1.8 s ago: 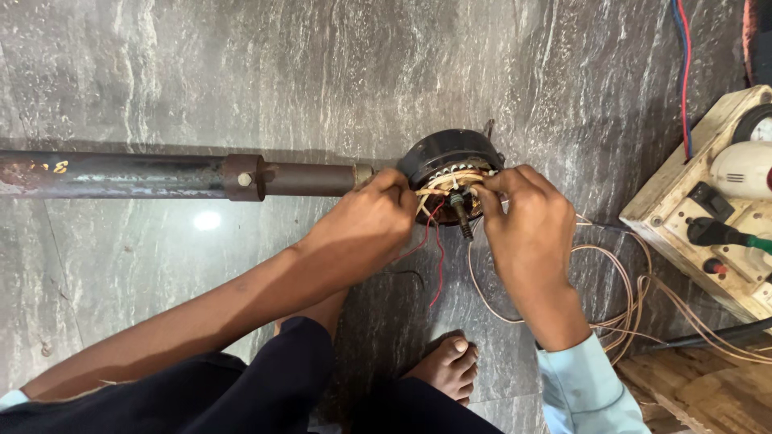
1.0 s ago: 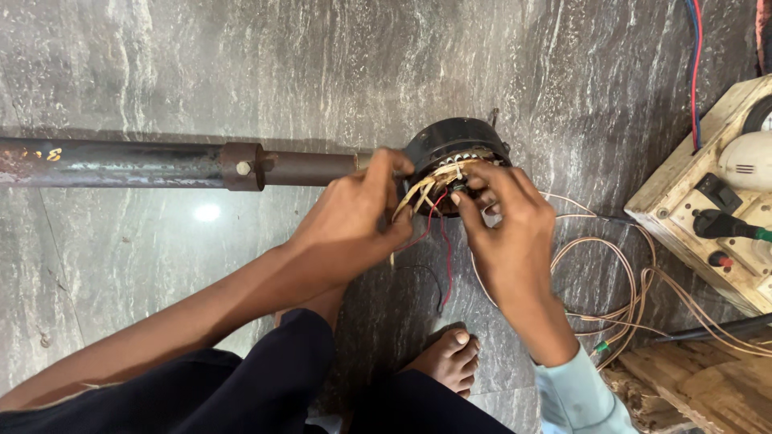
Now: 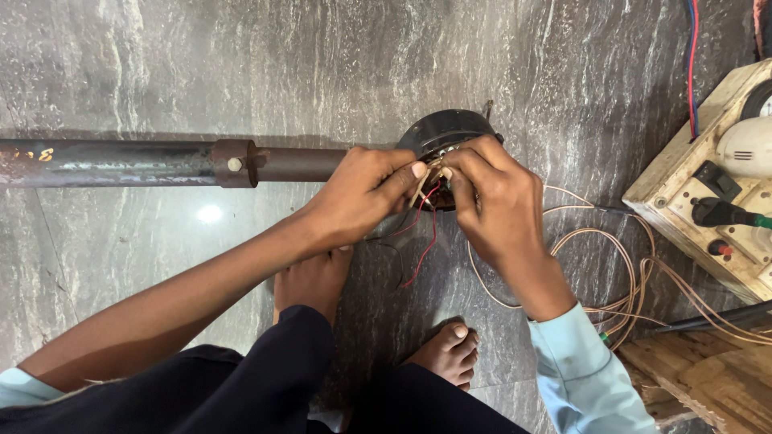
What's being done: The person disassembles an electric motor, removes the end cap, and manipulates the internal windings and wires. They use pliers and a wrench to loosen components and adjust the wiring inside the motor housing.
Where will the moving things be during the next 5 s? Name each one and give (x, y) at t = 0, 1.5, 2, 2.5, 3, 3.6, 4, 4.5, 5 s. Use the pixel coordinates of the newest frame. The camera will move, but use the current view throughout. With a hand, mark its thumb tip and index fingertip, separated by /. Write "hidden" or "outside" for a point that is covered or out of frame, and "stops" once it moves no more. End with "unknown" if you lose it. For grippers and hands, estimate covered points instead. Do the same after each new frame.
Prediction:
cream-sleeved motor wire bundle: (431, 175) (425, 177) (422, 177) (420, 175) (417, 181) (414, 184) (415, 184) (418, 184) (437, 158)
left hand: (420, 167)/(408, 192) (421, 160)/(414, 181) (420, 159)/(409, 170) (394, 163)/(407, 147) (393, 166)/(412, 144) (390, 167)/(402, 153) (394, 167)/(407, 151) (397, 167)/(411, 146) (472, 107)/(458, 43)
right hand: (458, 171)/(448, 162) (437, 174)/(439, 160) (444, 188)/(442, 157) (448, 187)/(445, 154) (446, 181)/(446, 163) (447, 188)/(446, 172) (443, 183)/(445, 171) (448, 180)/(446, 169) (548, 183)/(596, 85)

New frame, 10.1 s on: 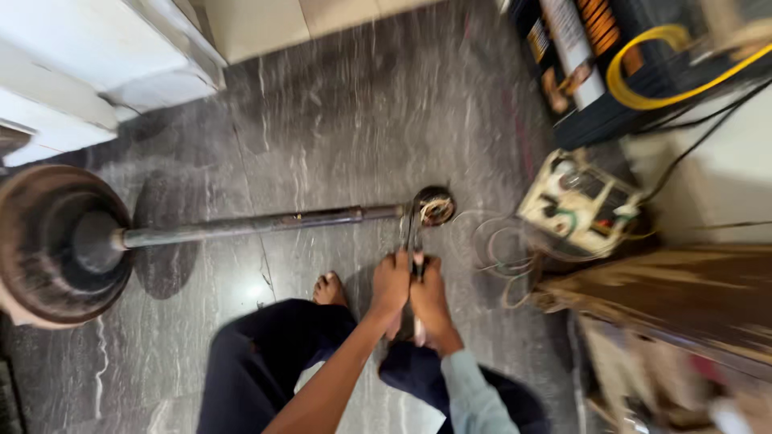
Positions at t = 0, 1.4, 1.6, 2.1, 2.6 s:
red-handled pliers: (402, 259) (399, 234) (381, 232) (386, 243) (395, 231)
pink-handled pliers with black tape: (419, 265) (421, 265) (424, 252) (444, 228) (442, 238)
left hand: (399, 253)/(402, 262) (401, 242)/(396, 240) (385, 235)/(383, 237) (396, 248)/(380, 240) (390, 231)/(389, 219)
right hand: (408, 271)/(419, 259) (423, 263)/(419, 249) (427, 253)/(422, 234) (450, 243)/(443, 221) (446, 253)/(437, 235)

